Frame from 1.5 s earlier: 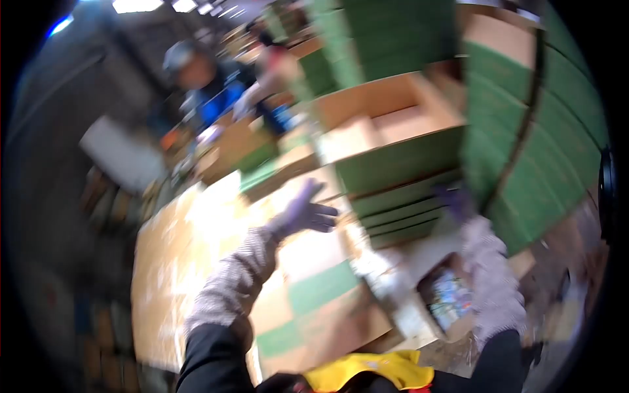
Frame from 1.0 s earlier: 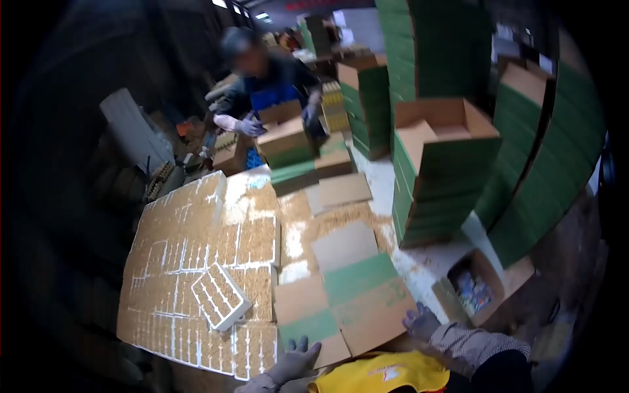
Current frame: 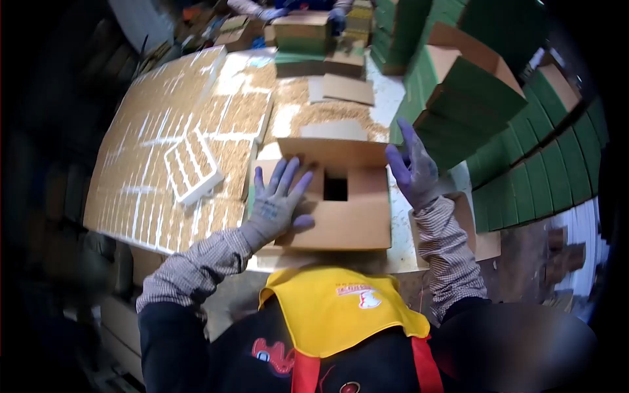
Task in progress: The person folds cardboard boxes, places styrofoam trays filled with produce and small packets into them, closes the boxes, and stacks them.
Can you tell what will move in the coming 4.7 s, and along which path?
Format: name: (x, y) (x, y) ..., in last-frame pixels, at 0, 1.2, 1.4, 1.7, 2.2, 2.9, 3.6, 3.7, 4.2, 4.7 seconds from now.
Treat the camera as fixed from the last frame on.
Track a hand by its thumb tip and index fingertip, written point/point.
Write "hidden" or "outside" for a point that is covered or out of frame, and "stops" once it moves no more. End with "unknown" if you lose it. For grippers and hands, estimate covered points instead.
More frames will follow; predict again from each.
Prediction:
green and brown cardboard box: (332, 201) (320, 188) (319, 189) (330, 191) (318, 188) (318, 201) (318, 201) (318, 201) (318, 201) (346, 43)
filled white styrofoam tray: (193, 167) (186, 175) (187, 172) (285, 155) (323, 193) (320, 201) (320, 201) (320, 201) hidden hidden
flat cardboard sheet: (332, 132) (332, 132) (332, 132) (332, 132) (332, 132) (340, 140) (281, 104) (333, 137) (323, 193) hidden
left hand: (309, 220)/(307, 180) (182, 197)/(194, 195) (166, 202)/(184, 193) (225, 142)/(223, 156) (288, 195)/(272, 182) (322, 129)/(324, 121) (270, 132)/(271, 116) (294, 175)/(307, 160) (272, 189)/(273, 184) (338, 57)/(343, 67)
right hand: (371, 194)/(378, 163) (366, 164)/(373, 143) (363, 152)/(365, 140) (361, 144)/(358, 136) (372, 151)/(370, 145) (431, 225)/(437, 227) (348, 190)/(342, 174) (379, 168)/(373, 148) (379, 193)/(385, 167) (520, 118)/(521, 105)

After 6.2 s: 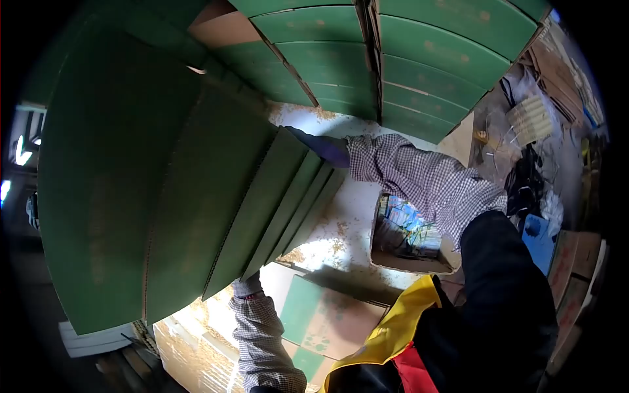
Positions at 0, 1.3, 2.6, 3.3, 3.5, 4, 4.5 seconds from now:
green and brown cardboard box: (103, 187) (94, 198) (184, 126) stops
green and brown cardboard box: (324, 329) (324, 329) (320, 387) (327, 374) (328, 382) (331, 351) (330, 335)
filled white styrofoam tray: hidden hidden outside outside outside outside (328, 391)
stack of green cardboard boxes: (241, 196) (238, 209) (276, 186) stops
left hand: (226, 234)/(214, 229) (236, 232)/(233, 224) outside outside outside (299, 381)/(297, 377) outside
right hand: (294, 141)/(283, 136) (275, 124)/(258, 129) (346, 377)/(319, 388) (337, 377)/(320, 366) outside/(329, 389) (322, 351)/(313, 337) (312, 325)/(304, 314)

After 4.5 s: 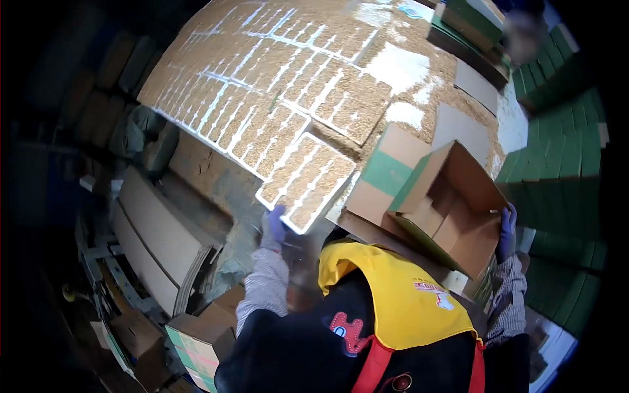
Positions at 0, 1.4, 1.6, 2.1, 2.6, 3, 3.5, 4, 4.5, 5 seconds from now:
green and brown cardboard box: (450, 209) (446, 212) (446, 212) (446, 212) (446, 212) (446, 212) (474, 204) hidden hidden hidden
green and brown cardboard box: hidden hidden hidden hidden hidden hidden hidden (570, 276) (570, 276) (513, 252)
filled white styrofoam tray: (306, 182) (449, 218) (449, 218) (449, 218) hidden hidden hidden hidden hidden hidden
flat cardboard sheet: (460, 133) (462, 147) (456, 146) (442, 84) (452, 198) (431, 204) hidden hidden hidden hidden
left hand: (281, 207)/(282, 202) (468, 139)/(474, 121) (464, 145)/(466, 132) (445, 106)/(444, 94) (447, 235)/(459, 232) (427, 178)/(421, 163) (452, 181)/(445, 180) unknown
right hand: (506, 212)/(505, 202) (518, 228)/(518, 221) (509, 274)/(508, 276) (499, 271)/(498, 271) (509, 248)/(529, 225) (454, 240)/(455, 223) (489, 243)/(502, 227) unknown

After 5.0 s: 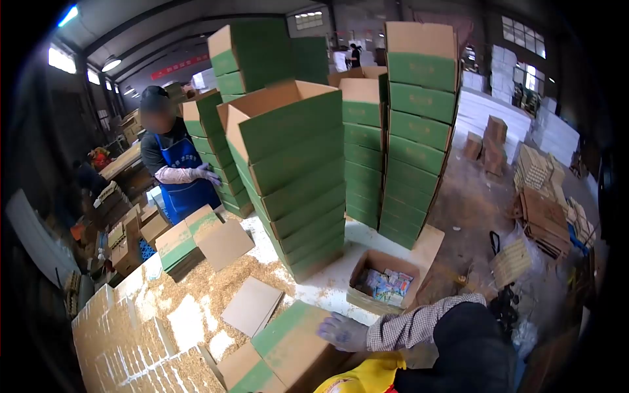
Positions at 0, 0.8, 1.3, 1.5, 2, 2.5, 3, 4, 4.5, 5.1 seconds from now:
green and brown cardboard box: (280, 354) (267, 372) (280, 369) (270, 358) (279, 354) (267, 354) (273, 345) (281, 355) stops
filled white styrofoam tray: (195, 376) (195, 376) (195, 376) (195, 376) (202, 375) (191, 365) (200, 358) (283, 357) stops
flat cardboard sheet: (252, 306) (252, 306) (252, 306) (252, 306) (252, 306) (252, 306) (252, 306) (252, 306) (236, 303) (211, 317)
small printed packet: hidden hidden hidden hidden hidden hidden hidden hidden (374, 274) (271, 350)
left hand: outside/(259, 392) outside (261, 388)/(260, 377) (220, 346)/(240, 351) outside (194, 383)/(202, 379) (167, 377)/(176, 372) (238, 302)/(229, 297) (222, 309)/(222, 308) (221, 362)/(218, 349)
right hand: (332, 341)/(313, 333) (300, 349)/(284, 343) (339, 367)/(312, 342) (290, 290)/(275, 317) (296, 314)/(291, 310) (276, 312)/(280, 301) (273, 299)/(273, 293) (323, 283)/(323, 276) (375, 284)/(377, 277) (283, 322)/(277, 309)

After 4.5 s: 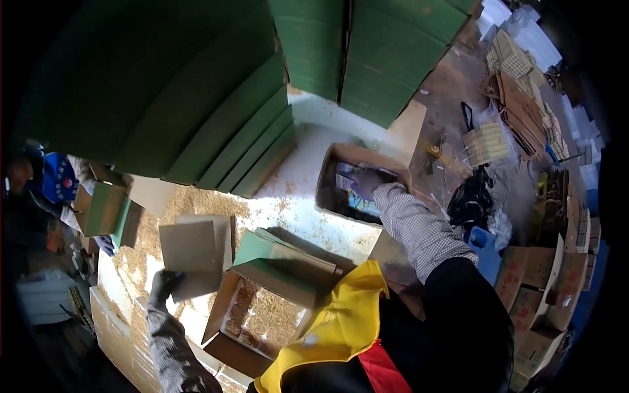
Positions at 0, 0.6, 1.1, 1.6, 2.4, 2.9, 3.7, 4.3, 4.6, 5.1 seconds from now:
green and brown cardboard box: (260, 314) (260, 314) (260, 314) (171, 348) hidden hidden hidden hidden hidden hidden
green and brown cardboard box: hidden hidden hidden (272, 323) (272, 323) (262, 323) (268, 354) (264, 340) (266, 340) (263, 316)
flat cardboard sheet: (190, 259) (170, 340) (257, 339) hidden hidden hidden hidden hidden hidden hidden
small printed packet: (347, 178) (249, 357) hidden hidden hidden hidden hidden hidden hidden hidden
left hand: (180, 276)/(179, 273) (210, 376)/(199, 370) (222, 377)/(218, 364) (162, 362)/(172, 342) (128, 248)/(145, 257) (291, 374)/(267, 359) outside/(238, 380) (265, 353)/(236, 345) (244, 366)/(235, 353) (232, 383)/(224, 384)
right hand: (350, 190)/(350, 178) (245, 332)/(230, 316) (275, 304)/(254, 279) (236, 187)/(200, 117) outside (330, 295)/(308, 290) (287, 328)/(267, 329) (261, 324)/(242, 304) (332, 326)/(292, 303) (259, 285)/(239, 269)

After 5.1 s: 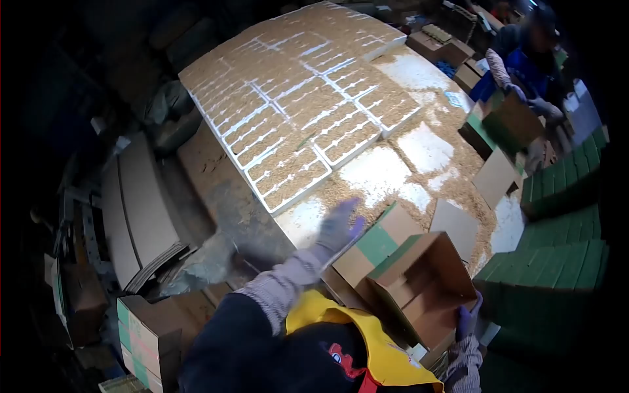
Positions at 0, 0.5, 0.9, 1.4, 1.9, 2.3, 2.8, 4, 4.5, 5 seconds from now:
green and brown cardboard box: (425, 290) (427, 287) (428, 291) (414, 295) (428, 289) (424, 292) (424, 292) (424, 292) (424, 292) (559, 202)
filled white styrofoam tray: (288, 175) (277, 188) (368, 197) (451, 298) (416, 289) (408, 293) (408, 293) hidden hidden hidden
flat cardboard sheet: (453, 224) (453, 224) (453, 224) (453, 224) (453, 224) (453, 224) (456, 232) (452, 302) (432, 301) hidden
left hand: (361, 219)/(356, 201) (255, 210)/(260, 203) (310, 187)/(308, 197) (451, 285)/(449, 288) (414, 281)/(413, 257) (480, 240)/(473, 230) (453, 215)/(451, 206) (427, 313)/(442, 318) (409, 267)/(401, 247) (541, 190)/(536, 180)
right hand: (461, 305)/(474, 291) (463, 306)/(477, 291) (473, 294)/(478, 286) (475, 290)/(475, 279) (473, 302)/(481, 288) (459, 322)/(443, 316) (459, 348)/(464, 348) (487, 345)/(505, 330) (460, 327)/(470, 308) unknown

